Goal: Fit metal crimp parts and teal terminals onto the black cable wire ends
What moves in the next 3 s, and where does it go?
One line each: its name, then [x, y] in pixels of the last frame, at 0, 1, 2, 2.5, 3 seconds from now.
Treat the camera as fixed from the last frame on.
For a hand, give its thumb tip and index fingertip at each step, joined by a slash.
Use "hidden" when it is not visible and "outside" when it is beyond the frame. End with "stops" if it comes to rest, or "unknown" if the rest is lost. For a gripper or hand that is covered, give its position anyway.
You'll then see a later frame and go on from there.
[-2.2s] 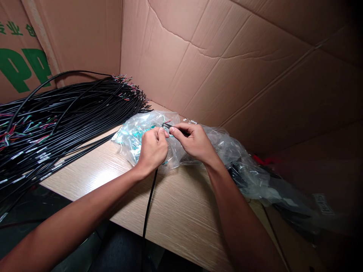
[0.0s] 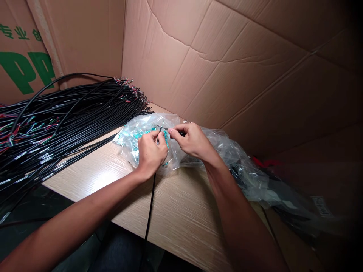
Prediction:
black cable with coloured wire ends: [149, 223] [151, 223] [152, 224] [148, 226] [138, 232]
small black thread snips: [179, 132] [179, 132] [182, 129] [201, 135] [221, 163]
left hand: [163, 133]/[164, 144] [162, 129]/[168, 136] [162, 130]/[168, 137] [171, 133]/[171, 142] [175, 134]/[175, 143]
right hand: [168, 128]/[175, 140] [168, 128]/[168, 136] [169, 124]/[172, 136] [206, 132]/[191, 141] [223, 165]/[213, 164]

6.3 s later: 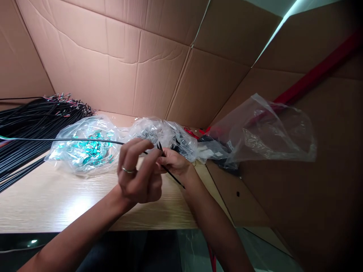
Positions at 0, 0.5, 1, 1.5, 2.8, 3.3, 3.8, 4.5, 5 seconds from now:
black cable with coloured wire ends: [102, 141] [102, 144] [106, 148] [109, 185] [100, 185] [96, 185] [88, 190] [82, 195] [68, 205]
small black thread snips: [161, 152] [169, 156] [186, 150] [187, 141] [183, 141] [186, 138] [196, 138] [174, 141] [172, 141]
left hand: [155, 163]/[165, 152] [139, 135]/[130, 152] [122, 133]/[115, 152] [155, 158]/[157, 160] [163, 158]/[157, 165] [164, 153]/[156, 165] [156, 156]/[154, 163] [152, 147]/[149, 157] [152, 150]/[151, 156]
right hand: [154, 158]/[155, 164] [164, 161]/[163, 169] [174, 156]/[174, 159] [174, 139]/[173, 143] [170, 137]/[165, 139] [179, 134]/[173, 133] [182, 133]/[186, 138] [159, 135]/[161, 139] [159, 136]/[156, 140]

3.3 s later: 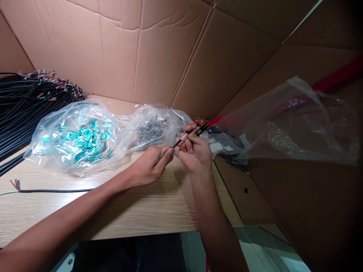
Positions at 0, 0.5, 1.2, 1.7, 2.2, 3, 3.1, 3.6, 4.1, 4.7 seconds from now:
black cable with coloured wire ends: [92, 190] [82, 195] [75, 200] [57, 217] [55, 217] [46, 221] [46, 221] [36, 228] [31, 233] [66, 217]
small black thread snips: [199, 132] [210, 131] [183, 134] [182, 135] [178, 138] [170, 142] [170, 142] [169, 142] [184, 133] [179, 136]
left hand: [176, 152]/[164, 166] [164, 153]/[160, 160] [159, 142]/[154, 153] [158, 146]/[157, 152] [157, 145]/[154, 153] [155, 141]/[154, 150] [155, 141]/[154, 151] [154, 141]/[154, 151] [156, 142]/[159, 149] [166, 145]/[159, 154]
right hand: [191, 127]/[183, 125] [194, 126]/[196, 130] [167, 128]/[167, 131] [168, 130]/[161, 132] [167, 129]/[166, 136] [155, 137]/[157, 135] [157, 135]/[157, 135] [158, 137]/[157, 140] [173, 126]/[168, 128] [166, 136]/[164, 136]

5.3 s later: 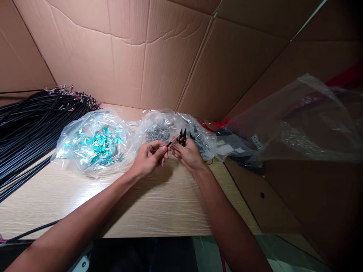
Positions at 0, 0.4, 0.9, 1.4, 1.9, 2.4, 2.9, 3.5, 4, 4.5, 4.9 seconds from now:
black cable with coloured wire ends: [62, 220] [62, 220] [83, 212] [85, 215] [83, 214] [81, 214] [58, 223] [83, 215] [81, 213] [81, 216] [83, 216]
small black thread snips: [182, 139] [188, 139] [184, 140] [188, 139] [192, 139] [188, 142] [193, 137] [186, 139] [191, 142] [180, 147] [182, 144]
left hand: [174, 146]/[169, 151] [177, 148]/[173, 156] [174, 147]/[170, 156] [173, 147]/[167, 151] [168, 149]/[166, 153] [165, 146]/[162, 152] [167, 144]/[166, 152] [172, 146]/[168, 157] [170, 143]/[166, 150] [162, 147]/[161, 151] [160, 150]/[162, 151]
right hand: [170, 140]/[167, 140] [178, 141]/[169, 141] [174, 140]/[171, 147] unknown

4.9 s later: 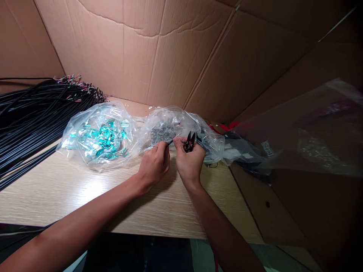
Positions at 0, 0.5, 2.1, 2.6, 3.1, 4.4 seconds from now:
black cable with coloured wire ends: [85, 208] [86, 196] [65, 210] [96, 194] [94, 197] [94, 204]
small black thread snips: [189, 144] [194, 137] [184, 137] [186, 129] [185, 129] [182, 125]
left hand: [166, 149]/[168, 150] [163, 146]/[162, 150] [165, 136]/[170, 140] [161, 140]/[163, 140] [164, 137]/[165, 144] [161, 145]/[163, 148]
right hand: [174, 136]/[175, 140] [188, 129]/[176, 136] [172, 134]/[174, 142] [175, 127]/[184, 136] [176, 127]/[178, 134] [166, 130]/[170, 131]

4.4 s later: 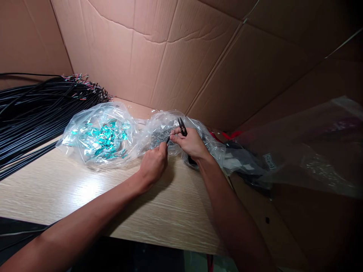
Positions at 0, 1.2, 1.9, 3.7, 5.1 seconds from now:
black cable with coloured wire ends: [88, 204] [88, 203] [89, 207] [96, 209] [125, 200]
small black thread snips: [183, 130] [182, 130] [180, 133] hidden [179, 137]
left hand: [161, 149]/[163, 152] [166, 141]/[169, 151] [164, 139]/[167, 146] [164, 140]/[167, 143] [162, 138]/[158, 141]

